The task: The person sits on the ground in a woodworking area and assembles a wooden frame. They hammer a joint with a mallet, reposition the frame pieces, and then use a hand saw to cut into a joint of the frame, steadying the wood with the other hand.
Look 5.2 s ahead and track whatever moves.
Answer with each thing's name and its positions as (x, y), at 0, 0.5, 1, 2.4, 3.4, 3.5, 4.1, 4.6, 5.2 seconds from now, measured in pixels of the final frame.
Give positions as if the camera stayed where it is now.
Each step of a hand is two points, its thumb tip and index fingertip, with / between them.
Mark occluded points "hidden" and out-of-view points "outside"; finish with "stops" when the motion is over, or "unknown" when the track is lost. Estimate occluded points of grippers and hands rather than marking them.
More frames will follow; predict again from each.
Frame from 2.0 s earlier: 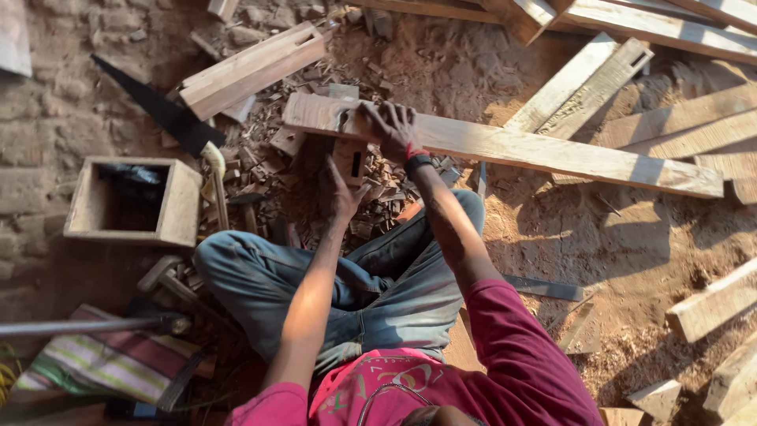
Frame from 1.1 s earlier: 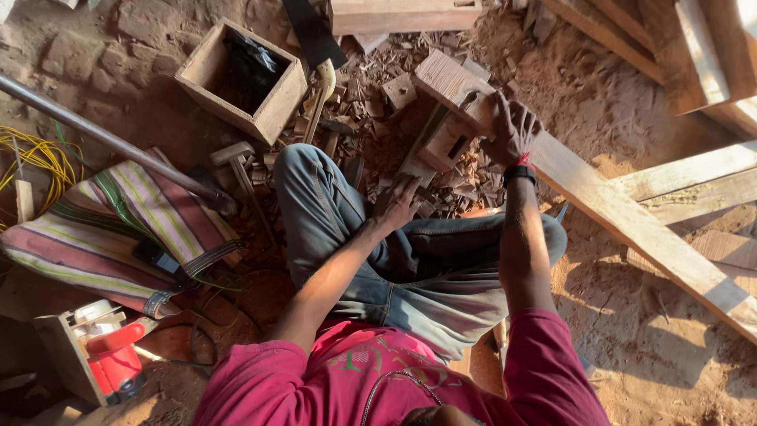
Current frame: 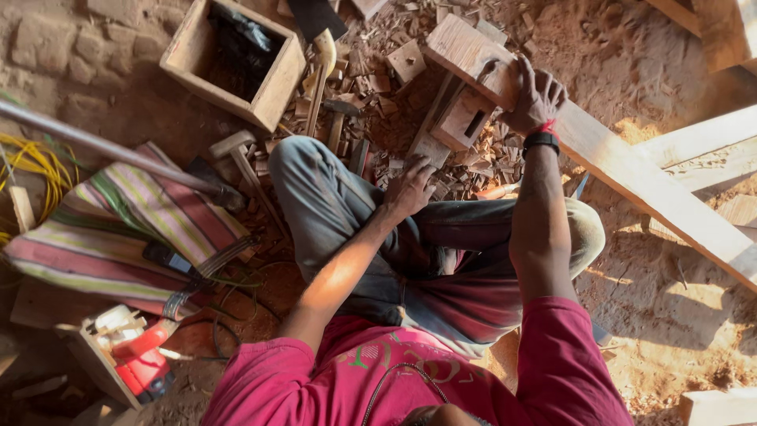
long wooden plank with a knot: (615, 163) (615, 165) (627, 171) (622, 160) (628, 171) (629, 173) (625, 165) (619, 170) (612, 170)
hand saw with pale handle: (312, 12) (312, 12) (312, 12) outside (450, 86) (450, 95) (490, 61) (477, 79) (423, 124)
left hand: (442, 184)/(438, 159) (437, 186)/(436, 166) (439, 186)/(437, 163) (346, 47)/outside (405, 157)/(396, 143) (409, 163)/(398, 143) (462, 115)/(451, 95) (444, 147)/(434, 136) (380, 205)/(371, 189)
right hand: (491, 119)/(518, 42) (488, 121)/(517, 41) (481, 110)/(532, 33) (470, 101)/(527, 49) (453, 93)/(512, 17) (452, 92)/(510, 17) (450, 97)/(494, 27) (449, 104)/(486, 44) (470, 118)/(509, 61)

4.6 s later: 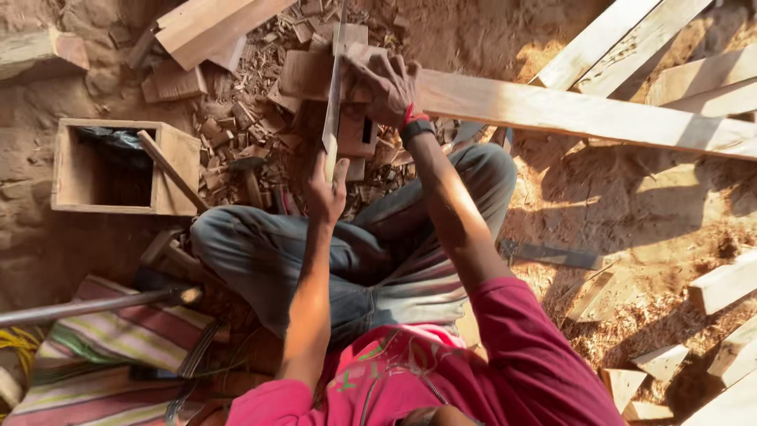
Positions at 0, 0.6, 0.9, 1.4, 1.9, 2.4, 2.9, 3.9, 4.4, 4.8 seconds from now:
hand saw with pale handle: (334, 92) (313, 150) (313, 141) (348, 34) (335, 141) (328, 163) (348, 29) (322, 192) (349, 31) (332, 129)
left hand: (347, 160)/(337, 153) (315, 239)/(303, 226) (313, 232)/(304, 224) (353, 90)/(336, 71) (338, 219)/(327, 195) (331, 266)/(321, 248) (352, 96)/(343, 80) (326, 294)/(310, 276) (347, 111)/(337, 91) (332, 187)/(322, 172)
right hand: (340, 114)/(341, 47) (363, 119)/(365, 55) (358, 92)/(357, 22) (346, 98)/(350, 16) (352, 99)/(353, 19) (343, 101)/(354, 23) (350, 93)/(350, 16) (347, 102)/(350, 21) (343, 98)/(352, 24) (344, 104)/(353, 23)

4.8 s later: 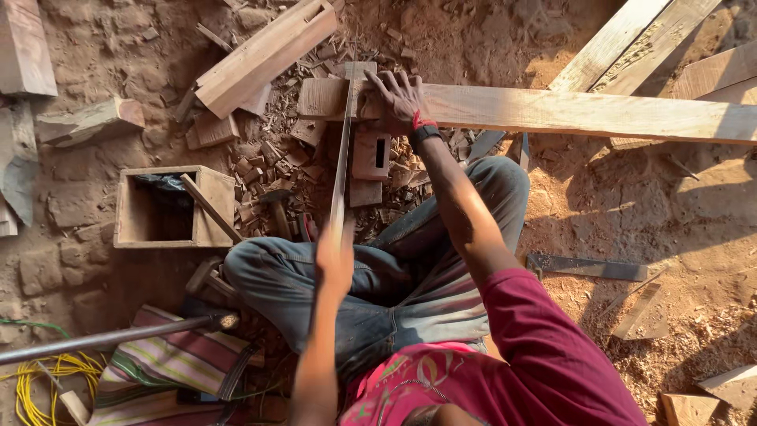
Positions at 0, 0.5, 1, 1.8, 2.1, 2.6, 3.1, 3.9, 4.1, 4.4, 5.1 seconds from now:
hand saw with pale handle: (343, 160) (339, 213) (349, 91) (344, 210) (348, 154) (338, 236) (349, 86) (341, 168) (338, 212) (350, 46) (349, 55)
left hand: (349, 214)/(339, 200) (345, 318)/(331, 298) (360, 166)/(354, 155) (356, 330)/(333, 299) (359, 230)/(352, 219) (347, 353)/(325, 329) (359, 151)/(340, 128) (352, 251)/(336, 228) (345, 327)/(330, 303) (365, 109)/(348, 87) (365, 108)/(349, 86)
right hand: (359, 135)/(362, 62) (363, 130)/(358, 60) (358, 133)/(360, 63) (395, 113)/(379, 73) (386, 132)/(377, 75) (393, 126)/(377, 74) (395, 118)/(374, 69) (400, 115)/(379, 77) (397, 115)/(377, 76) (396, 113)/(394, 74) (397, 114)/(376, 72)

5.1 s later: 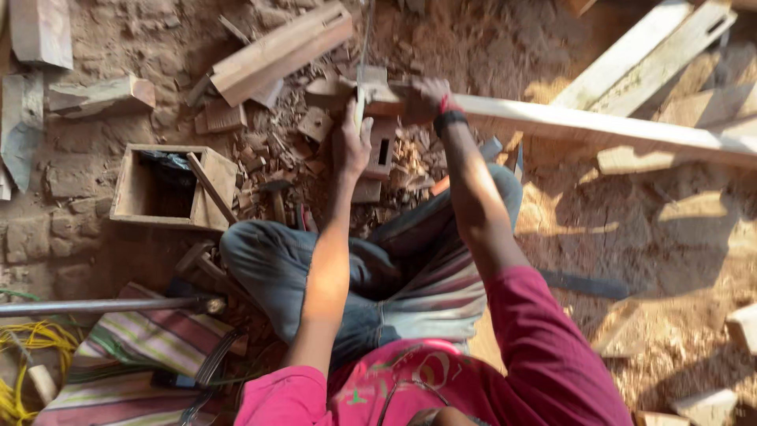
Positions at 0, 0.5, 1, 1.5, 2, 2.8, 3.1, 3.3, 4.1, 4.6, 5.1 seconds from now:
long wooden plank with a knot: (530, 123) (524, 115) (524, 110) (527, 116) (530, 117) (530, 112) (530, 106) (531, 107) (531, 122) (526, 124) (527, 116)
hand saw with pale handle: (362, 59) (350, 152) (345, 205) (360, 76) (361, 77) (365, 54) (353, 175) (350, 174) (363, 73) (353, 138) (343, 203)
left hand: (372, 110)/(359, 88) (356, 226)/(348, 206) (346, 313)/(334, 294) (368, 136)/(352, 110) (364, 143)/(353, 125) (367, 123)/(356, 104) (368, 253)/(355, 237) (362, 261)/(354, 256) (370, 131)/(363, 118) (356, 179)/(343, 161) (344, 314)/(331, 290)
right hand: (401, 121)/(385, 80) (408, 120)/(397, 93) (409, 119)/(398, 94) (407, 116)/(395, 88) (404, 118)/(394, 88) (399, 103)/(395, 70) (401, 99)/(403, 93) (400, 101)/(403, 91) (403, 119)/(394, 81) (406, 111)/(395, 88) (406, 117)/(397, 89)

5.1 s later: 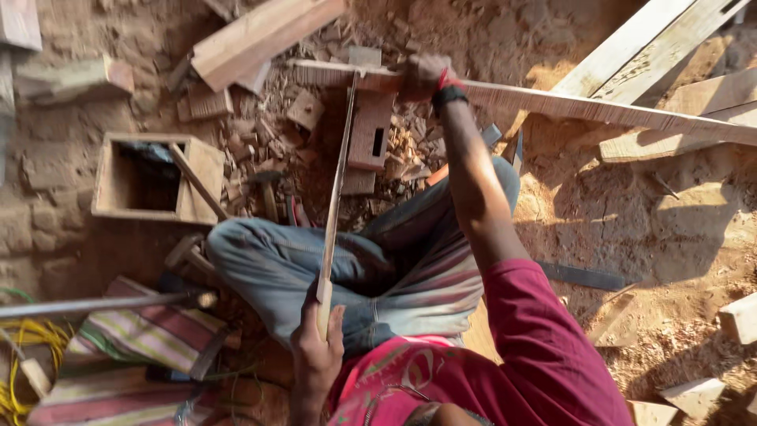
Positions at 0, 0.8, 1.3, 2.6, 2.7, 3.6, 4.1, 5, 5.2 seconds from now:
long wooden plank with a knot: (528, 102) (526, 95) (529, 91) (531, 122) (527, 123) (531, 122) (527, 123) (531, 121) (532, 119)
hand saw with pale handle: (336, 195) (341, 168) (345, 174) (342, 138) (334, 186) (331, 184) (331, 173) (322, 203) (350, 79)
left hand: (338, 309)/(325, 285) (342, 263)/(333, 246) (356, 251)/(344, 237) (345, 195)/(335, 174) (336, 280)/(324, 258) (329, 276)/(315, 251) (331, 241)/(321, 217) (322, 298)/(310, 274) (352, 140)/(339, 118)

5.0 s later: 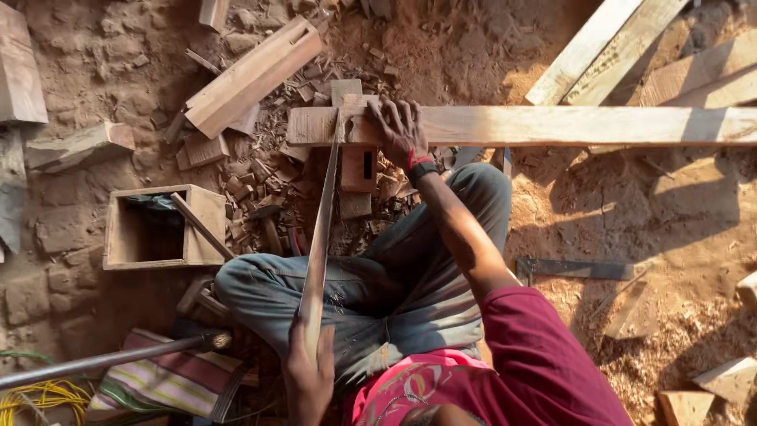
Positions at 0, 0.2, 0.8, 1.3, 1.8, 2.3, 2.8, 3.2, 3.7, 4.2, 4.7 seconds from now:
hand saw with pale handle: (322, 231) (335, 111) (329, 196) (324, 224) (338, 98) (330, 173) (328, 246) (339, 96) (331, 188) (329, 230) (337, 120)
left hand: (333, 325)/(318, 303) (344, 167)/(330, 148) (337, 279)/(324, 259) (323, 330)/(306, 309) (346, 140)/(334, 117) (340, 217)/(328, 195) (337, 362)/(320, 343) (354, 139)/(339, 123) (340, 236)/(324, 215) (342, 343)/(324, 329) (352, 174)/(336, 156)

